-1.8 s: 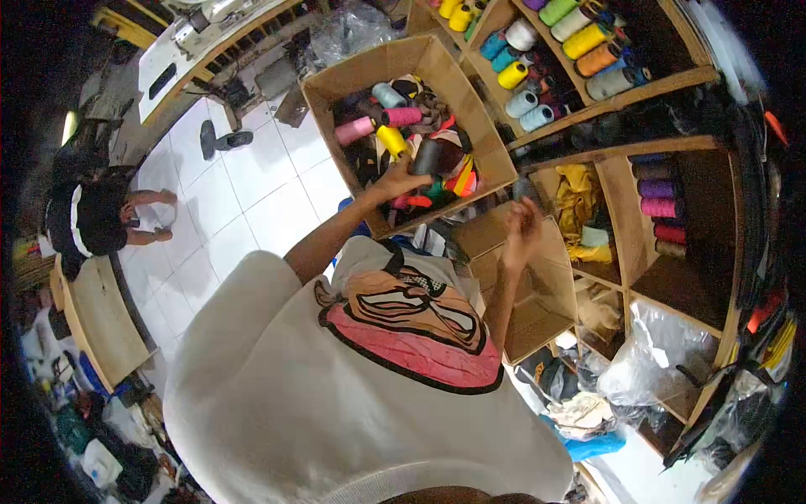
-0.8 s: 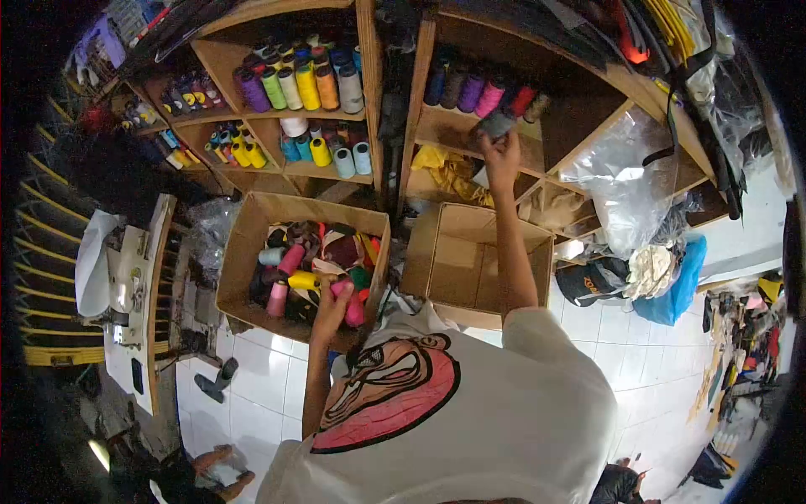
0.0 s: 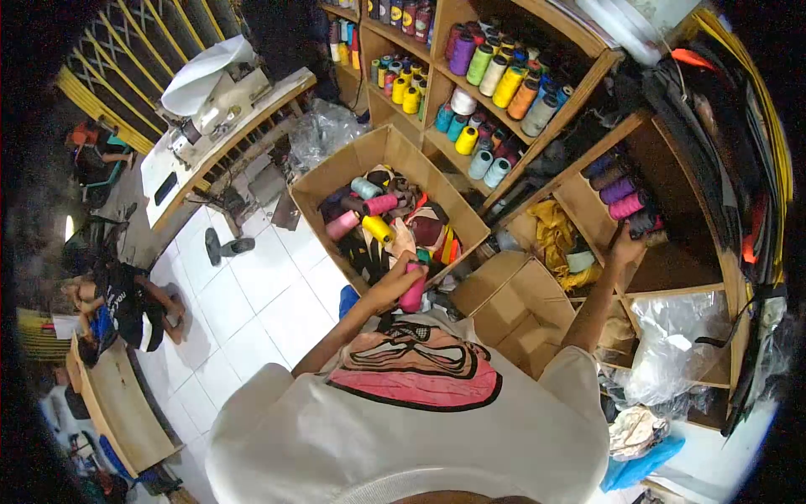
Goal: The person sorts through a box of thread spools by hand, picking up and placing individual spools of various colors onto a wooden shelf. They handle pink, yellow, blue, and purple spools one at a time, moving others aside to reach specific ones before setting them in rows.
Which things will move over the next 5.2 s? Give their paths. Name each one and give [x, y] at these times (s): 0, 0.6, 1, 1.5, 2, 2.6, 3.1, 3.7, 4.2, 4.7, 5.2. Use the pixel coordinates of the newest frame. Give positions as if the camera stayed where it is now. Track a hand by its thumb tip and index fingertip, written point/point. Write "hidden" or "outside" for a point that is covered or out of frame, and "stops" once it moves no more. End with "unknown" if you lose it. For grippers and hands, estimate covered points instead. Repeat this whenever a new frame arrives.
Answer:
hot pink thread spool: [412, 287] [427, 279] [480, 251] [508, 254] [641, 251] [646, 240] stops
left hand: [424, 270]/[420, 264] [421, 262]/[425, 252] [457, 236]/[473, 246] [480, 261]/[491, 263] [478, 264]/[497, 260] [473, 262]/[490, 258] [473, 258]/[489, 256] [474, 262]/[487, 265] [456, 256]/[470, 261] [429, 254]/[434, 253] [386, 229]/[390, 228]
right hand: [628, 218]/[644, 224] [613, 241]/[628, 236] [494, 269]/[500, 245] [489, 269]/[495, 252] [627, 244]/[638, 246] [631, 236]/[638, 243] [635, 245]/[647, 246] [620, 256]/[638, 248] [619, 253]/[630, 250] [495, 251]/[501, 240] [482, 253]/[486, 242]

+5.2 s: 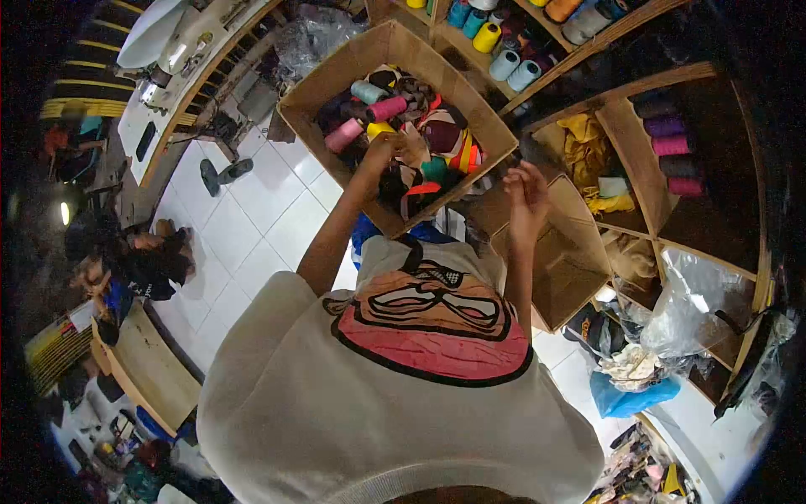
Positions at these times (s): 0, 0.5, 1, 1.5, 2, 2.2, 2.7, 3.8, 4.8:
light pink thread spool: [344, 135] [355, 128] [355, 129] [353, 126] [361, 148] [394, 166] [488, 177] [420, 193] [576, 149]
dark red thread spool: hidden hidden hidden hidden hidden hidden [523, 159] [648, 101] [642, 104]
left hand: [396, 139]/[400, 137] [359, 141]/[352, 120] [367, 136]/[359, 127] [361, 131]/[349, 127] [377, 153]/[360, 126] [415, 180]/[403, 140] [492, 195]/[489, 143] [438, 198]/[419, 173] [548, 179]/[538, 122]
right hand: [516, 176]/[521, 162] [507, 186]/[513, 175] [474, 199]/[473, 182] [453, 202]/[445, 185] [423, 175]/[423, 151] [420, 186]/[424, 144] [497, 185]/[519, 155] [630, 104]/[654, 111] [537, 170]/[571, 130]

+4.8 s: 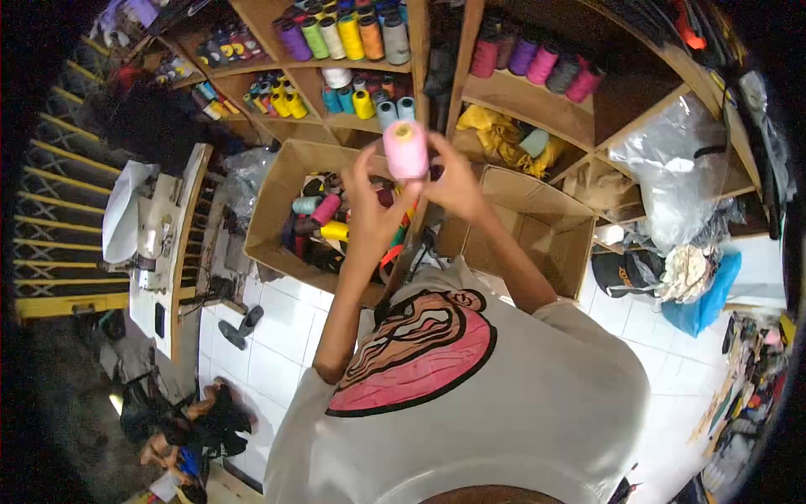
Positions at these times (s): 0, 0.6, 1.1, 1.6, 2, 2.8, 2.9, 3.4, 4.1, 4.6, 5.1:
light pink thread spool: [405, 150] [512, 61] stops
left hand: [415, 186]/[378, 154] [345, 256]/[336, 247] [350, 263]/[342, 253] [369, 279]/[365, 273] [350, 256]/[345, 255] [318, 227]/[309, 228] [315, 225]/[307, 225] [315, 230]/[297, 226] [308, 214]/[298, 211] [312, 216]/[298, 212] [311, 217]/[305, 208]
right hand: [407, 185]/[416, 135] [497, 74]/[525, 62] [494, 72]/[518, 64] [486, 106]/[505, 86] [457, 165]/[466, 138] [439, 199]/[433, 176] [445, 202]/[445, 179] [437, 208]/[440, 189] [407, 201]/[402, 184] [414, 202]/[416, 195] [422, 198]/[418, 191]

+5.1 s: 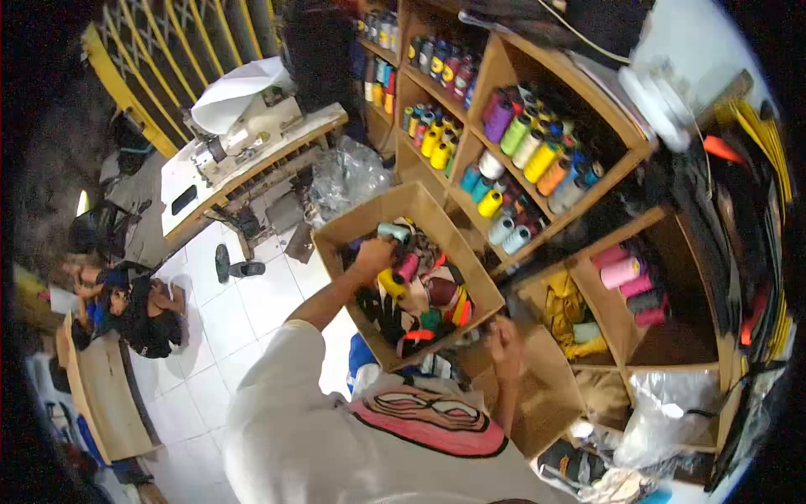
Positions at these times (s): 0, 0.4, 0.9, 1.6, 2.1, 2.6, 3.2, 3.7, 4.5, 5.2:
dark brown thread spool: [394, 253] [406, 267] [453, 277] [565, 298] [631, 310] [633, 291] stops
bright red thread spool: hidden [397, 290] [400, 277] [452, 322] [437, 330] [431, 331] [446, 330] [512, 323] [639, 316] [641, 305]
left hand: [391, 259]/[391, 248] [399, 275]/[402, 263] [388, 262]/[384, 241] [436, 314]/[444, 310] [422, 322]/[431, 318] [414, 322]/[425, 320] [430, 314]/[438, 315] [492, 308]/[499, 316] [489, 323]/[506, 316] [484, 315]/[503, 302]
right hand: [497, 328]/[496, 319] [402, 277]/[411, 248] [449, 286]/[459, 277] [561, 310]/[569, 308] [626, 300]/[638, 310] [622, 293]/[637, 300] [612, 299]/[629, 303] [498, 344]/[506, 322] [629, 312]/[635, 322] [626, 309]/[636, 316]

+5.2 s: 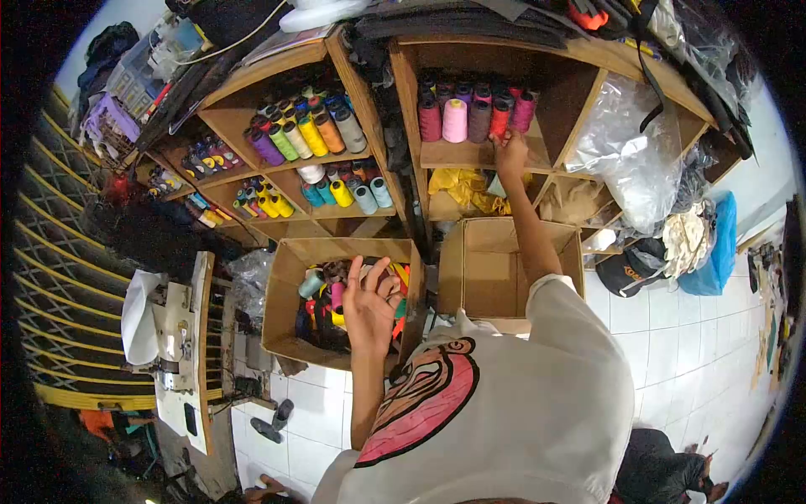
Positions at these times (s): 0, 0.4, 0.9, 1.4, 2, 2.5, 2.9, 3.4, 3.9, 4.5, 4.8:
hot pink thread spool: [338, 295] [338, 295] [338, 295] [338, 295] [329, 291] [336, 288] [334, 290] [320, 291] [355, 290] [495, 156] [529, 130]
yellow thread spool: [339, 319] [339, 319] [339, 319] [339, 319] [331, 317] [336, 315] [332, 314] [319, 310] [352, 302] [401, 306] [398, 311]
left hand: [349, 280]/[361, 254] [355, 282]/[374, 265] [382, 287]/[392, 279] [367, 316]/[349, 310] [340, 295]/[329, 305] [349, 290]/[337, 298] [351, 293]/[332, 299] [341, 297]/[331, 303] [381, 308]/[357, 289] [400, 306]/[406, 292] [388, 318]/[396, 293]
right hand: [491, 135]/[507, 130] [491, 138]/[505, 124] [400, 245]/[396, 230] [401, 258]/[398, 249] [408, 255]/[405, 243] [408, 267]/[404, 256] [414, 273]/[413, 264] [396, 272]/[396, 264] [366, 305]/[363, 280] [488, 173]/[498, 157] [518, 136]/[532, 131]

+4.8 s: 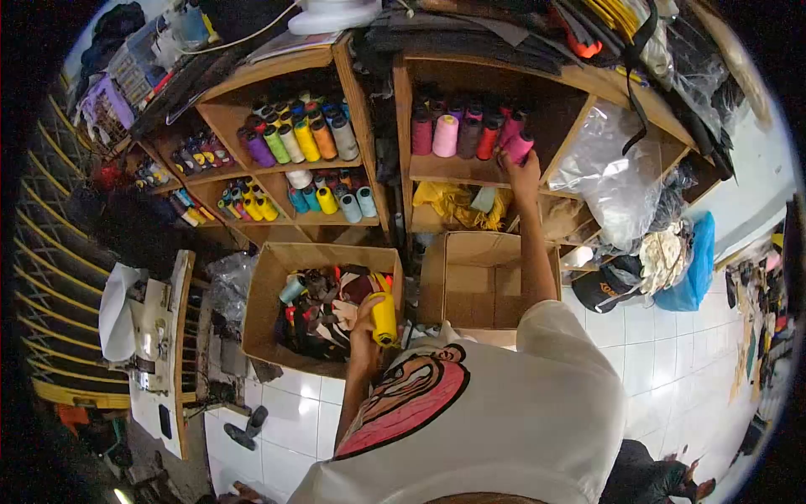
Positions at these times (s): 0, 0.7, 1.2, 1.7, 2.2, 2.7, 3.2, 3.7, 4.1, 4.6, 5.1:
yellow thread spool: [383, 318] [385, 327] [399, 306] [411, 279] [444, 254] [509, 165] [531, 150] stops
left hand: [373, 324]/[382, 300] [370, 335]/[381, 301] [379, 309]/[395, 281] [395, 265]/[413, 264] [414, 232]/[445, 237] [427, 244]/[460, 253] [427, 260]/[456, 268] [425, 266]/[451, 275] [424, 268]/[449, 276] [420, 271]/[445, 276] [405, 274]/[427, 277]
right hand: [506, 154]/[519, 150] [497, 151]/[511, 144] [506, 165]/[519, 147] [435, 286]/[413, 261] [462, 275]/[427, 242] [510, 174]/[516, 147] [533, 146]/[528, 126] [528, 145]/[524, 133] [526, 139]/[524, 129] [489, 195]/[488, 161] [432, 282]/[424, 255]

